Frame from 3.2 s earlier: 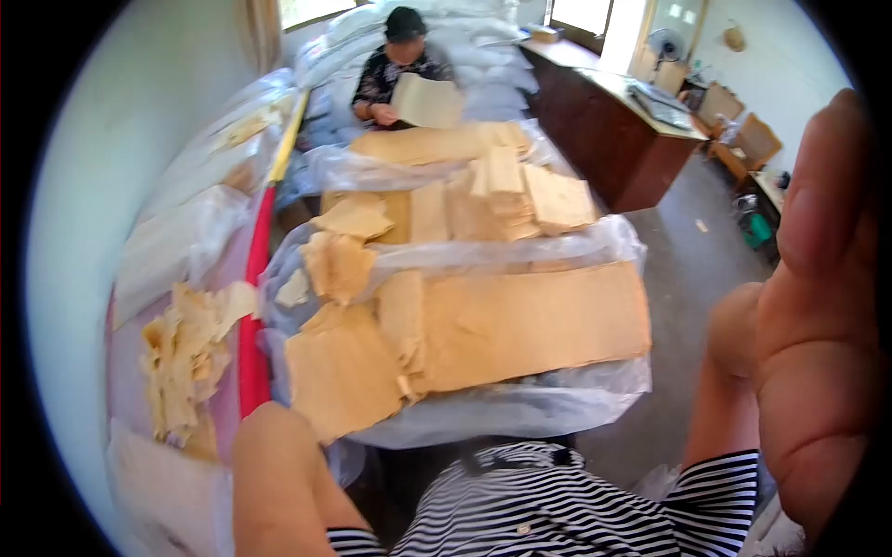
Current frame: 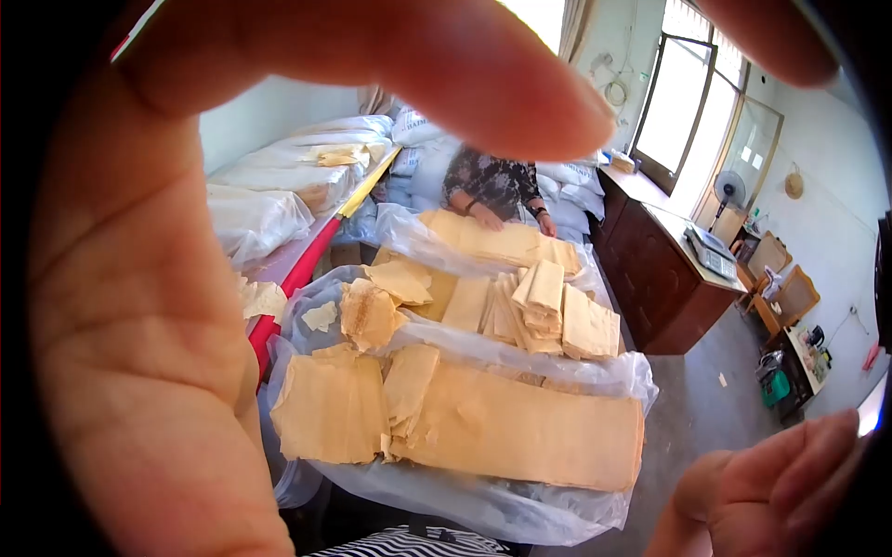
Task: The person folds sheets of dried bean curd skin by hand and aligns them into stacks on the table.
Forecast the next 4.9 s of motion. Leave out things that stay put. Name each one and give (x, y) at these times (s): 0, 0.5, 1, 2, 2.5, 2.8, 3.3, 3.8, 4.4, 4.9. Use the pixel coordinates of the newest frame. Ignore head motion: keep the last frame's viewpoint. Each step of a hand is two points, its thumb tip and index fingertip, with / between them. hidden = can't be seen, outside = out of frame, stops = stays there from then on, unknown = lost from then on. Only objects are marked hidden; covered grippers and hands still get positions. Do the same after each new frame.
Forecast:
torn bean curd skin piece: hidden hidden hidden hidden hidden hidden hidden (325, 405) (325, 405) (298, 394)

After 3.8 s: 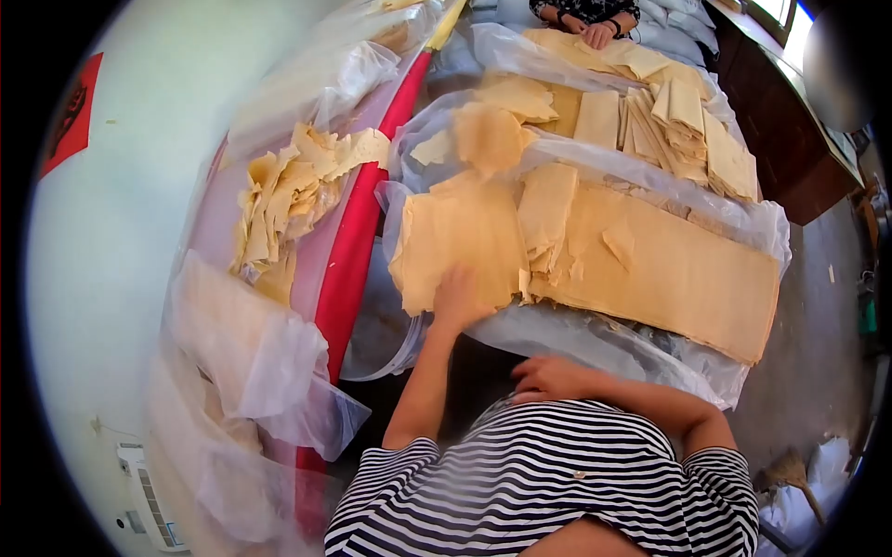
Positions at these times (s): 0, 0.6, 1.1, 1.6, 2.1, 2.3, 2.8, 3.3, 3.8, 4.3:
folded bean curd skin bundle: (546, 212) (546, 212) (546, 212) (546, 212) (546, 212) (546, 212) (552, 198) (533, 194) (594, 218) (666, 176)
torn bean curd skin piece: (453, 248) (453, 248) (419, 240) (334, 244) (554, 252) (583, 264) (671, 269) stops
left hand: (485, 304)/(475, 275) (467, 293)/(457, 272) (400, 262)/(402, 259) (322, 244)/(322, 233) (594, 312)/(593, 285) (613, 327)/(617, 301) (565, 239)/(571, 222) (519, 210)/(529, 186) (567, 242)/(569, 203) (579, 245)/(584, 228)
right hand: (519, 395)/(519, 384) (490, 284)/(491, 264) (493, 282)/(487, 265) (493, 287)/(490, 268) (583, 266)/(587, 244) (615, 282)/(616, 258) (690, 281)/(702, 264) (674, 290)/(682, 276) (607, 232)/(601, 214) (677, 193)/(677, 178)

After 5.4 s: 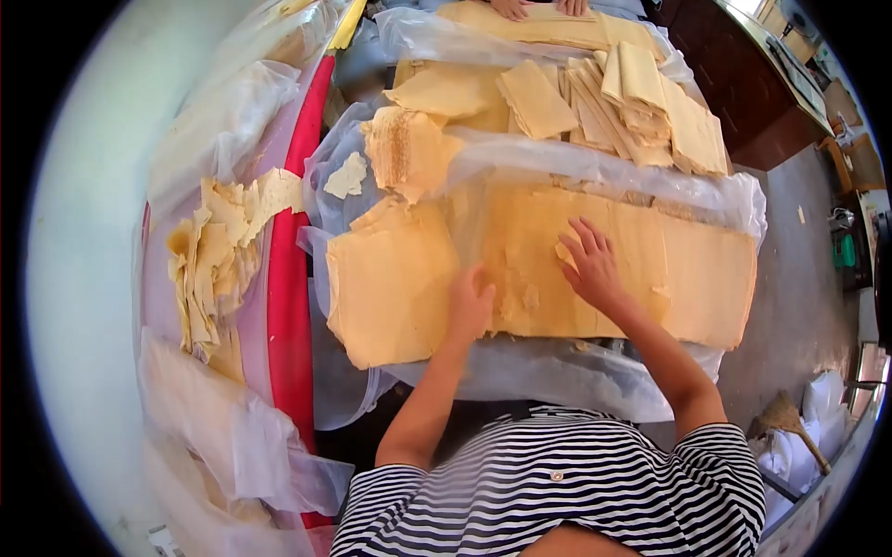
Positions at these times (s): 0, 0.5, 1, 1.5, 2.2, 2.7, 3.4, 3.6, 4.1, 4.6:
long bean curd skin sheet: (564, 265) (593, 281) (559, 258) (622, 252) (657, 274) (659, 269) (673, 269) (681, 274) (681, 271) (693, 250)
left hand: (489, 285)/(480, 264) (489, 275)/(482, 257) (551, 310)/(540, 277) (589, 330)/(583, 280) (632, 308)/(642, 276) (604, 235)/(592, 228) (611, 286)/(604, 276) (657, 274)/(655, 267) (651, 281)/(654, 246) (682, 274)/(692, 244)
right hand: (568, 262)/(567, 236) (533, 321)/(540, 287) (557, 288)/(561, 282) (622, 284)/(615, 286) (693, 314)/(707, 306) (638, 310)/(647, 287) (637, 312)/(652, 290) (650, 322)/(669, 291) (667, 326)/(674, 310) (666, 298)/(677, 282)

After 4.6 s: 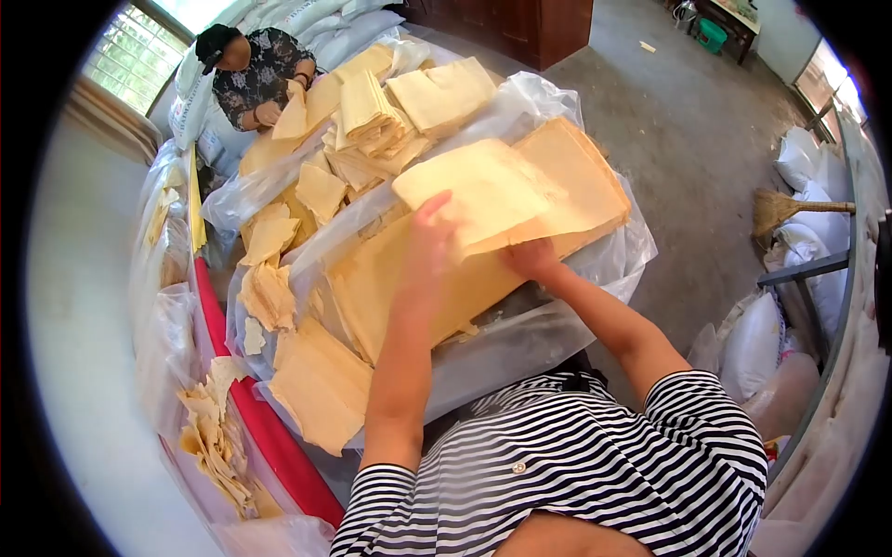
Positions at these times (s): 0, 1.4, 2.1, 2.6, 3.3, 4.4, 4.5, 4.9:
long bean curd skin sheet: (477, 192) (429, 267) (430, 261) (436, 268) (334, 189) (306, 193) stops
pale ragged bean curd skin piece: hidden hidden hidden hidden hidden (298, 238) (277, 231) (219, 278)
crumpled brownish bean curd skin scrap: hidden hidden hidden hidden hidden (418, 191) (409, 189) (358, 224)
left hand: (454, 228)/(451, 196) (400, 310)/(381, 287) (434, 292)/(414, 265) (444, 285)/(417, 253) (370, 309)/(346, 300) (345, 250)/(338, 246) (330, 245)/(324, 240) (314, 256)/(307, 250)
right hand: (504, 243)/(503, 222) (451, 315)/(419, 303) (470, 278)/(470, 284) (464, 281)/(463, 250) (351, 191)/(354, 197) (436, 181)/(441, 159) (428, 183)/(428, 167) (408, 231)/(385, 210)

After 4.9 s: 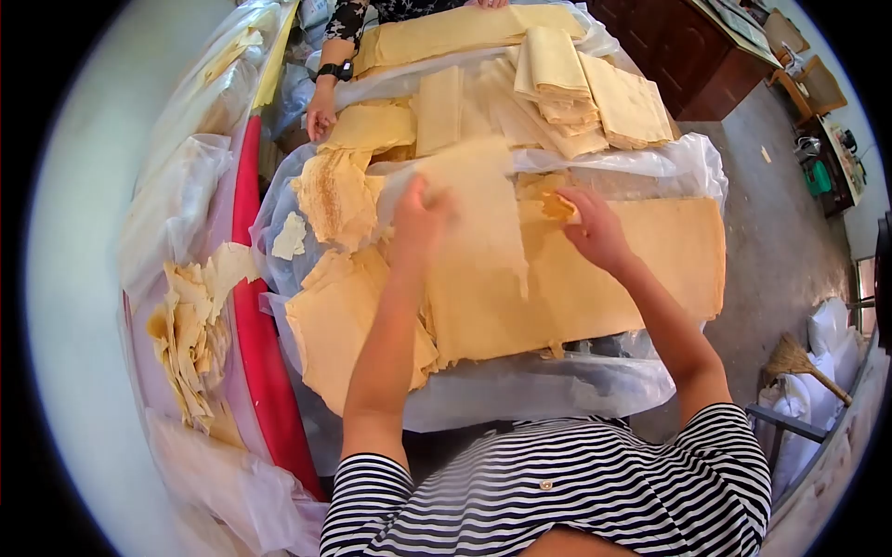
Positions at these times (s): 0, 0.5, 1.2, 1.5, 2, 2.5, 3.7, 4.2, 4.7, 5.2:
pale ragged bean curd skin piece: (474, 223) (529, 379) (530, 390) (530, 381) (530, 381) (530, 381) (590, 275) (571, 281) (582, 276) (592, 271)
crumpled brownish bean curd skin scrap: (557, 207) (558, 263) (575, 276) (579, 285) (579, 283) (575, 316) (575, 316) hidden hidden hidden
long bean curd skin sheet: (574, 276) (574, 276) (574, 276) (574, 276) (574, 276) (574, 276) (527, 267) (510, 258) (556, 227) (532, 246)
left hand: (452, 197)/(440, 184) (478, 267)/(459, 243) (520, 301)/(515, 265) (522, 290)/(512, 253) (518, 283)/(507, 244) (447, 323)/(432, 305) (453, 315)/(447, 303) (535, 343)/(516, 308) (573, 312)/(569, 283) (549, 295)/(543, 282)
right hand: (568, 231)/(560, 196) (574, 261)/(596, 226) (597, 247)/(595, 224) (600, 261)/(608, 233) (565, 290)/(564, 281) (506, 349)/(498, 319) (604, 296)/(591, 277) (580, 314)/(567, 298) (581, 316)/(571, 292) (605, 322)/(603, 281)

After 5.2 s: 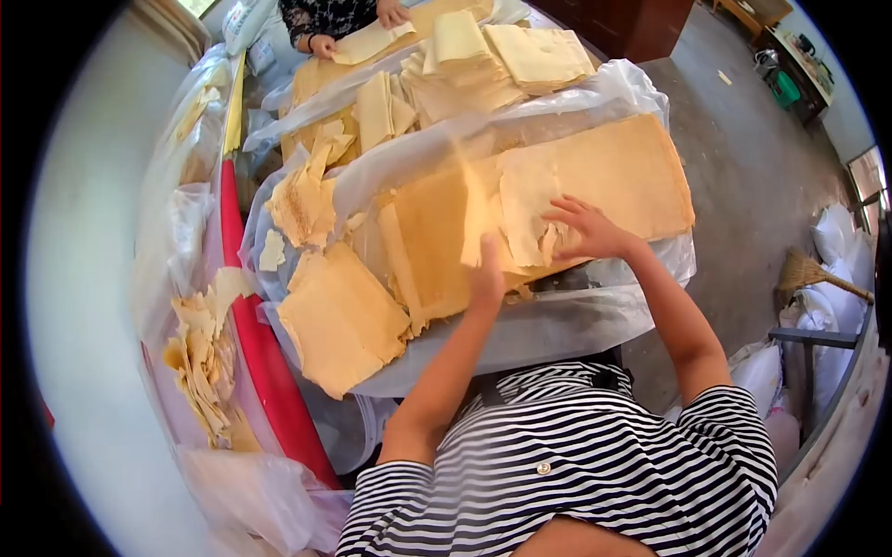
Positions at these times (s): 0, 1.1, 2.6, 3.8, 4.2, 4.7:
long bean curd skin sheet: (488, 209) (539, 188) (550, 201) (575, 191) (592, 179) (605, 169)
left hand: (489, 236)/(486, 229) (577, 227)/(572, 193) (502, 162)/(495, 161) (553, 215)/(549, 185) (566, 190)/(560, 158) (530, 189)/(524, 153)
right hand: (557, 252)/(544, 213) (565, 205)/(563, 187) (556, 224)/(556, 196) (552, 286)/(548, 270) (565, 216)/(570, 189) unknown

